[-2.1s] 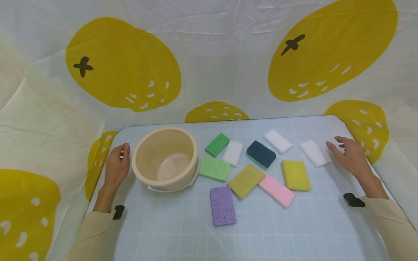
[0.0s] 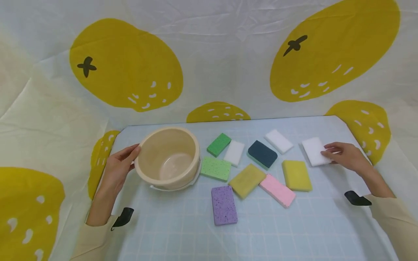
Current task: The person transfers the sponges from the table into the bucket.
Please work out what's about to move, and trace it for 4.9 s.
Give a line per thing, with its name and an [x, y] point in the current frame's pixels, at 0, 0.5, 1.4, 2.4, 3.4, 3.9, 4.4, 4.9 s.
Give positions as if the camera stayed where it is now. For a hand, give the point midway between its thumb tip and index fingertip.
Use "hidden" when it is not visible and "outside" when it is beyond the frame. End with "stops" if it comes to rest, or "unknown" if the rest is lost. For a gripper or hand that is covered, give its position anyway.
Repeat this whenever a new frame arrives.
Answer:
white rectangular sponge: [317, 152] [313, 144] [296, 133] [265, 123] [228, 120] [209, 123] [189, 132] [173, 145]
right hand: [325, 151] [323, 144] [305, 134] [273, 121] [235, 119] [216, 121] [196, 128] [178, 140]

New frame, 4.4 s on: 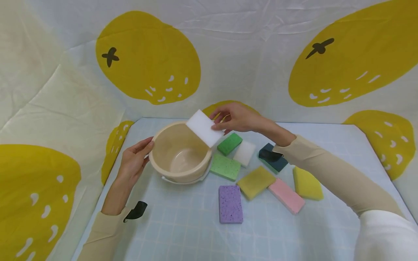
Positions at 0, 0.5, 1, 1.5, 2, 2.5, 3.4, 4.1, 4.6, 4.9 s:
white rectangular sponge: [204, 128] [188, 140] [181, 152] [184, 162] [184, 166] [189, 167] stops
right hand: [211, 125] [192, 135] [184, 146] [185, 156] [186, 160] [183, 152] [207, 134] [244, 130] [266, 133] [273, 138]

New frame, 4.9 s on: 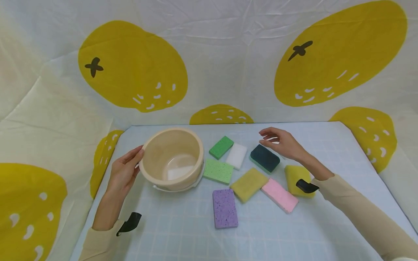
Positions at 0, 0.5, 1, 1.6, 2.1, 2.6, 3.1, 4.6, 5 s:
dark green scouring sponge: [265, 158] [265, 158] [263, 158] [265, 158] [262, 150] [254, 142] [241, 135] [189, 135] [181, 140]
right hand: [261, 139] [264, 147] [266, 153] [268, 153] [267, 145] [259, 136] [245, 128] [189, 128] [181, 134]

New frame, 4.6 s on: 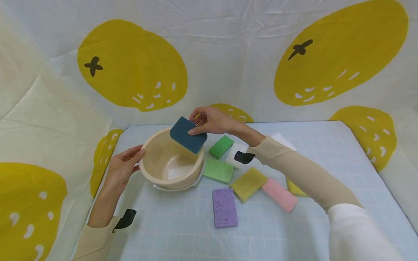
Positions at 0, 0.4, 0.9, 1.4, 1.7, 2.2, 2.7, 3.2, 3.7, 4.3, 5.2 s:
dark green scouring sponge: [188, 135] [180, 140] [174, 150] [176, 155] [179, 157] stops
right hand: [189, 128] [181, 133] [172, 144] [170, 150] [174, 152] [175, 151] [174, 143] [184, 140] [204, 137] [226, 142] [247, 156]

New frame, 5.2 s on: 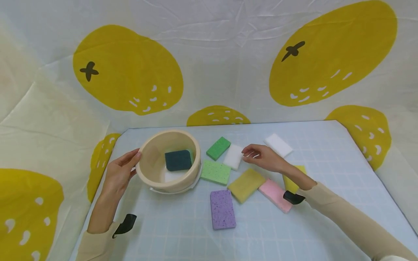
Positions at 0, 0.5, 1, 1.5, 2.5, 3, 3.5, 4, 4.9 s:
dull yellow sponge: [246, 185] [246, 185] [245, 184] [246, 183] [238, 160] [227, 149] [210, 141] [192, 138] [172, 148]
right hand: [243, 157] [250, 164] [253, 171] [254, 171] [251, 147] [241, 135] [225, 125] [208, 123] [183, 133]

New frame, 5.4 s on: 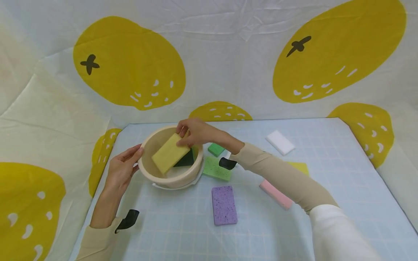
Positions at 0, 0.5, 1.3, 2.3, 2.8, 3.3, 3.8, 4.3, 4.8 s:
dull yellow sponge: [171, 153] [171, 162] [178, 166] stops
right hand: [176, 140] [172, 152] [181, 153] [187, 141] [204, 138] [219, 142] [237, 150] [251, 161] [261, 173]

